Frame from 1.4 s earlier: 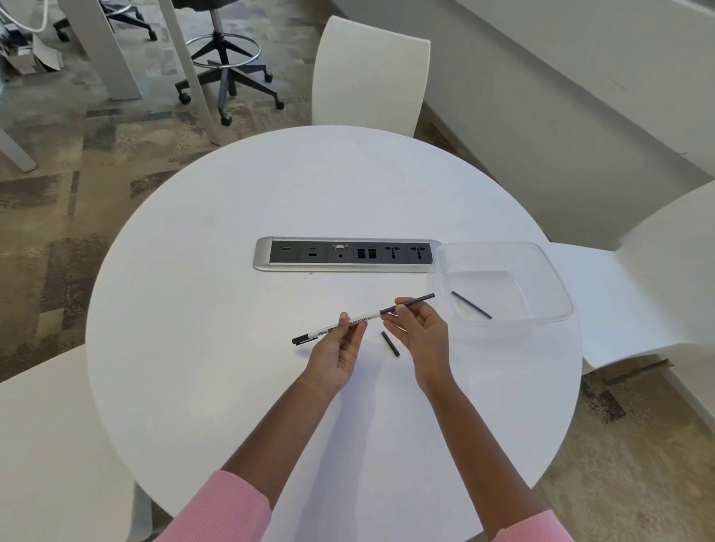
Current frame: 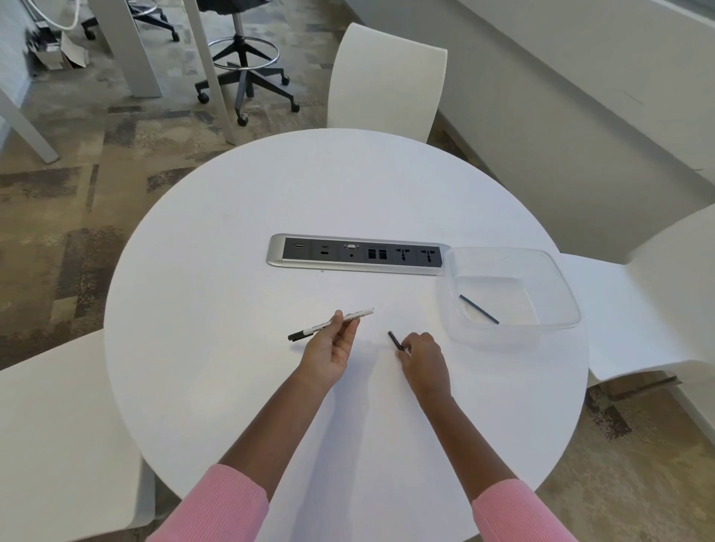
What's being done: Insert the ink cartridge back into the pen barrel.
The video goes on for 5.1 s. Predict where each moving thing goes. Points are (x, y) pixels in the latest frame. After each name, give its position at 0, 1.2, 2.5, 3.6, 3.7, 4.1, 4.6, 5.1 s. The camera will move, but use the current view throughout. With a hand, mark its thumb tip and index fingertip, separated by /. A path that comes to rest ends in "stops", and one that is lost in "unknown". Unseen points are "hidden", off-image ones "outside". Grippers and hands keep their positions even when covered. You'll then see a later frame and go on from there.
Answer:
white pen barrel with black cap: (331, 324) (334, 325) (334, 317) (338, 307) stops
short black pen end plug: (395, 341) (394, 321) (386, 328) (393, 323) (394, 320) (394, 322) (397, 322) (402, 315)
left hand: (344, 313)/(343, 315) (351, 317)/(350, 317) (371, 316)/(374, 318) (376, 309)/(380, 310) (376, 308)/(381, 310) (377, 309)/(382, 314) (378, 310)/(381, 310) (382, 305)/(386, 307)
right hand: (403, 352)/(406, 349) (406, 327)/(396, 316) (392, 329)/(387, 328) (398, 323)/(398, 327) (399, 322)/(400, 328) (402, 324)/(397, 340) (400, 326)/(397, 321) (408, 316)/(402, 312)

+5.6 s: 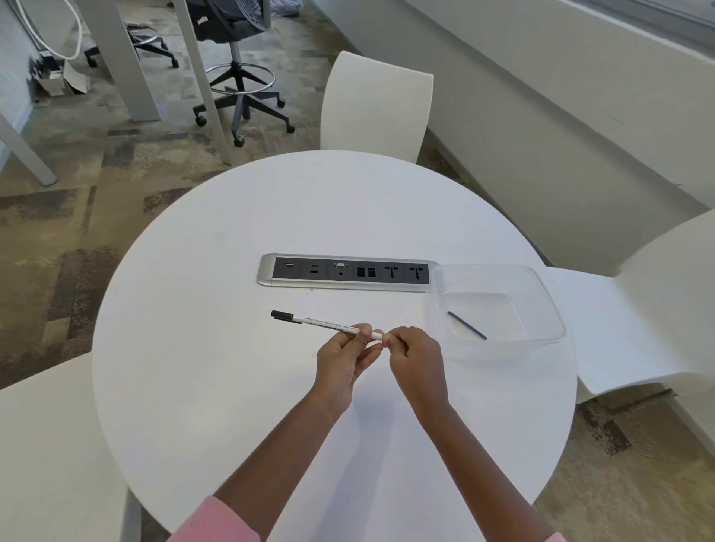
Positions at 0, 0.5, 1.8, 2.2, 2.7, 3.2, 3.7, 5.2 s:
right hand: (395, 337)/(386, 346) (391, 328)/(384, 348) (394, 336)/(394, 332) (399, 335)/(399, 348) (398, 344)/(402, 356) (392, 340)/(395, 338) (396, 331)/(407, 358) (389, 332)/(382, 334)

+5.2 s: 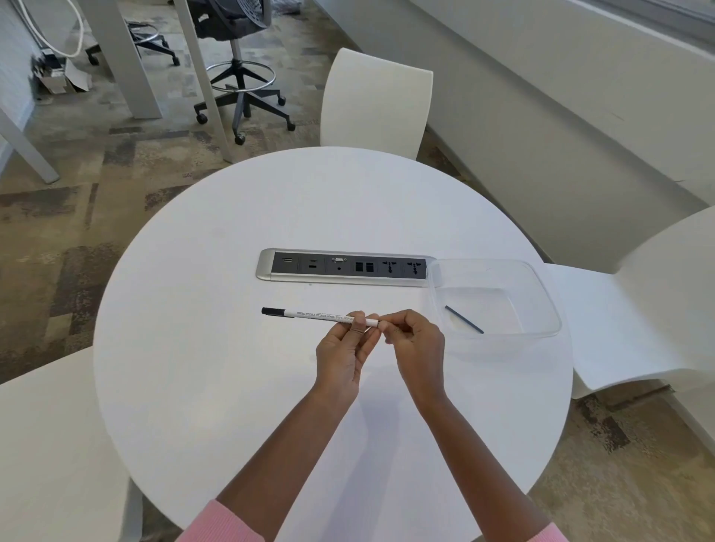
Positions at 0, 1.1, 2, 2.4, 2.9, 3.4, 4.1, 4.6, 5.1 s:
white pen barrel with black cap: (321, 317) (321, 314) (325, 317) (331, 315) (322, 311) (327, 308) (331, 305) (333, 305) (331, 319)
short black pen end plug: hidden hidden (387, 330) (388, 335) (381, 328) (383, 329) (387, 330) (381, 345) (375, 359)
left hand: (364, 315)/(368, 315) (362, 316)/(366, 315) (366, 318)/(372, 318) (371, 320)/(378, 323) (362, 315)/(369, 317) (363, 314)/(372, 320) (369, 312)/(375, 316) (370, 319)/(377, 326) (363, 337)/(368, 338)
right hand: (385, 324)/(378, 325) (382, 321)/(380, 325) (386, 331)/(386, 331) (387, 336)/(385, 352) (378, 331)/(380, 324) (378, 329)/(380, 342) (387, 335)/(389, 334) (385, 341)/(378, 359) (398, 340)/(384, 370)

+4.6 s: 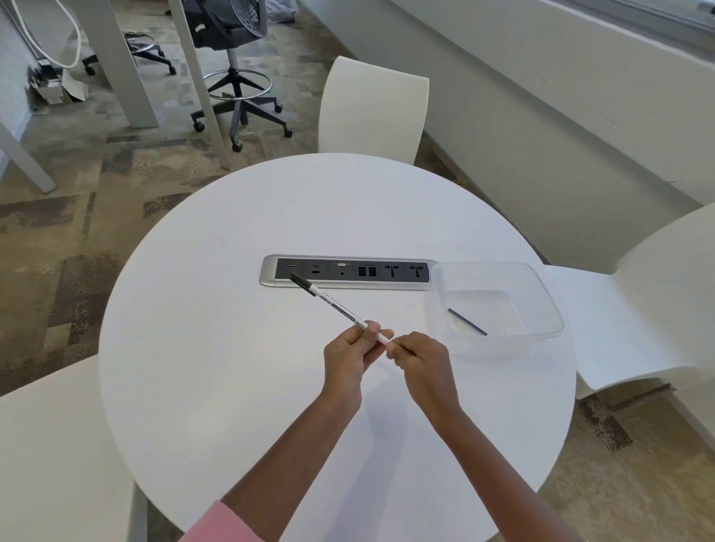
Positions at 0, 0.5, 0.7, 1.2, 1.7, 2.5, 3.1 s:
white pen barrel with black cap: (340, 310) (338, 324) (332, 330) (335, 322) (346, 319) (370, 341) (367, 349)
short black pen end plug: (388, 348) (382, 362) (378, 361) (374, 367) (369, 372) (379, 392) (370, 395)
left hand: (377, 323)/(384, 330) (369, 341)/(374, 342) (365, 345)/(371, 345) (369, 344)/(375, 354) (368, 344)/(374, 356) (343, 350)/(344, 346) (334, 355)/(319, 326)
right hand: (391, 344)/(386, 363) (404, 343)/(392, 374) (382, 361)/(382, 365) (376, 365)/(374, 387) (379, 347)/(374, 375) (370, 341)/(374, 342) (366, 353)/(371, 351)

